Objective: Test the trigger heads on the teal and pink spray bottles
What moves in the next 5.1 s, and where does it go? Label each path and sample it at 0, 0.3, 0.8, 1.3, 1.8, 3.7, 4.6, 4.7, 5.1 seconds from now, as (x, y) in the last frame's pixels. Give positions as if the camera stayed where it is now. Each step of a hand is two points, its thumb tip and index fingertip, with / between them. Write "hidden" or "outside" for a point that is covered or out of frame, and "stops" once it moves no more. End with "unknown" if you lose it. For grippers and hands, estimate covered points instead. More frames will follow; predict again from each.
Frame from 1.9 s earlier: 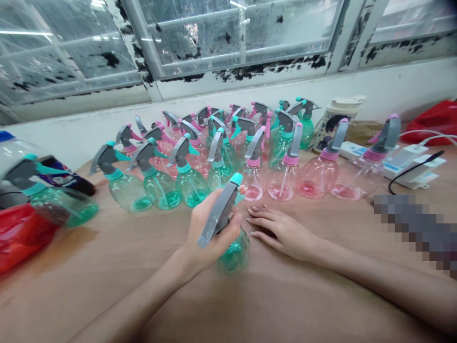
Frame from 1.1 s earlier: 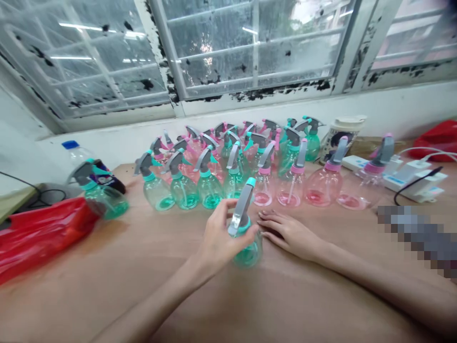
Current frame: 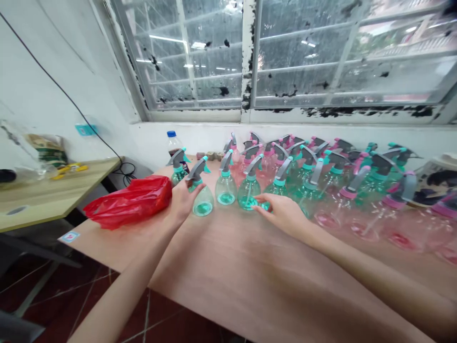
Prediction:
teal spray bottle with grey trigger head: (201, 191) (203, 186) (203, 183) (204, 181) (205, 175) stops
teal spray bottle with grey trigger head: (226, 183) (226, 183) (226, 183) (225, 183) (223, 185) hidden (350, 243) stops
left hand: (205, 182)/(198, 178) (205, 179)/(201, 175) (207, 175)/(202, 171) (204, 179)/(197, 169) (201, 215)/(199, 204) unknown
right hand: (255, 206)/(254, 202) (229, 192)/(233, 183) (221, 185)/(228, 167) (222, 183)/(228, 175) (220, 185)/(229, 176) (344, 268)/(334, 243) (350, 267)/(336, 243) stops

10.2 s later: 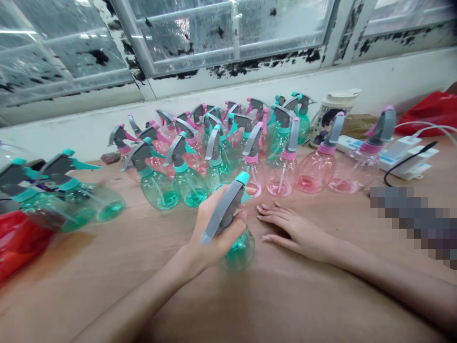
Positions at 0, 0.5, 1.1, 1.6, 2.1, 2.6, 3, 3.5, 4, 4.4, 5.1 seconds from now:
teal spray bottle with grey trigger head: (235, 232) (235, 231) (233, 230) (133, 248) (113, 215) (121, 199) (122, 196) (120, 190) stops
teal spray bottle with grey trigger head: (155, 181) (155, 181) (155, 181) (155, 181) (155, 181) (155, 181) (153, 190) (151, 199) (140, 291) (185, 320) (215, 255)
left hand: (245, 214)/(249, 209) (253, 214)/(245, 199) (247, 244)/(234, 207) (147, 259)/(136, 237) (122, 218)/(111, 208) (131, 203)/(116, 191) (132, 199)/(117, 189) (111, 218)/(98, 206) (148, 274)/(142, 223) (198, 276)/(200, 247) (224, 226)/(232, 211)
right hand: (266, 241)/(256, 219) (266, 241)/(256, 218) (264, 240)/(253, 219) (249, 239)/(245, 229) (156, 205)/(164, 188) (142, 191)/(155, 168) (145, 186)/(156, 176) (141, 199)/(153, 186) (136, 299)/(147, 270) (208, 342)/(204, 269) (261, 240)/(254, 217)

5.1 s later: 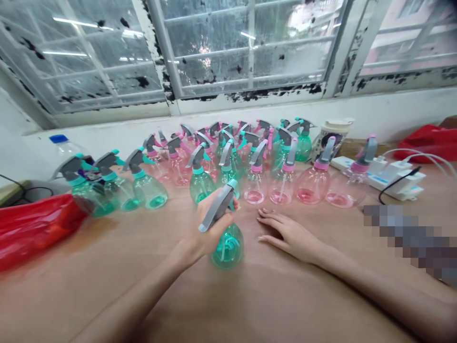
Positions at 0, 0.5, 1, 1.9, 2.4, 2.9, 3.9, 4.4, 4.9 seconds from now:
teal spray bottle with grey trigger head: (224, 233) (230, 221) (234, 217) stops
left hand: (233, 212)/(240, 202) (238, 205)/(246, 189) (242, 199)/(248, 190) (243, 200)/(243, 202) (244, 198)/(246, 195) (244, 197)/(247, 193) stops

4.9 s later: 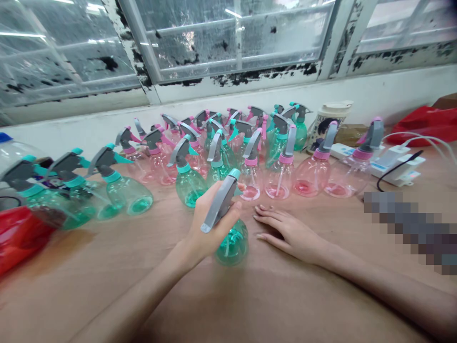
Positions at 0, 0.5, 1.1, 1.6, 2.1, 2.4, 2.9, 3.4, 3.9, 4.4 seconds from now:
teal spray bottle with grey trigger head: (228, 228) (229, 254) (231, 262) (230, 259) (231, 262) (231, 263) (233, 265) (228, 263) (190, 259) (147, 210)
left hand: (241, 202)/(243, 194) (241, 223)/(243, 218) (241, 229)/(240, 211) (239, 229)/(238, 209) (238, 229)/(240, 225) (239, 229)/(240, 219) (245, 234)/(235, 208) (245, 266)/(222, 221) (201, 265)/(189, 242) (153, 213)/(142, 201)

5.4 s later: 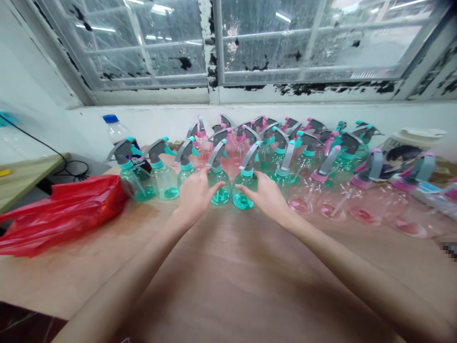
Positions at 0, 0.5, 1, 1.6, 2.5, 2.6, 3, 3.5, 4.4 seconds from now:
teal spray bottle with grey trigger head: (245, 182) (260, 221) (328, 284) (321, 273) (313, 269) (308, 268) (307, 267) (306, 251) (308, 245)
left hand: (223, 182)/(209, 169) (221, 203)/(212, 189) (363, 282)/(338, 228) (335, 259)/(336, 217) (332, 259)/(326, 224) (328, 259)/(318, 223) (328, 259)/(320, 230) (323, 242)/(330, 223) (327, 233)/(328, 215)
right hand: (238, 184)/(250, 171) (256, 233)/(262, 206) (317, 316)/(314, 261) (328, 255)/(318, 234) stops

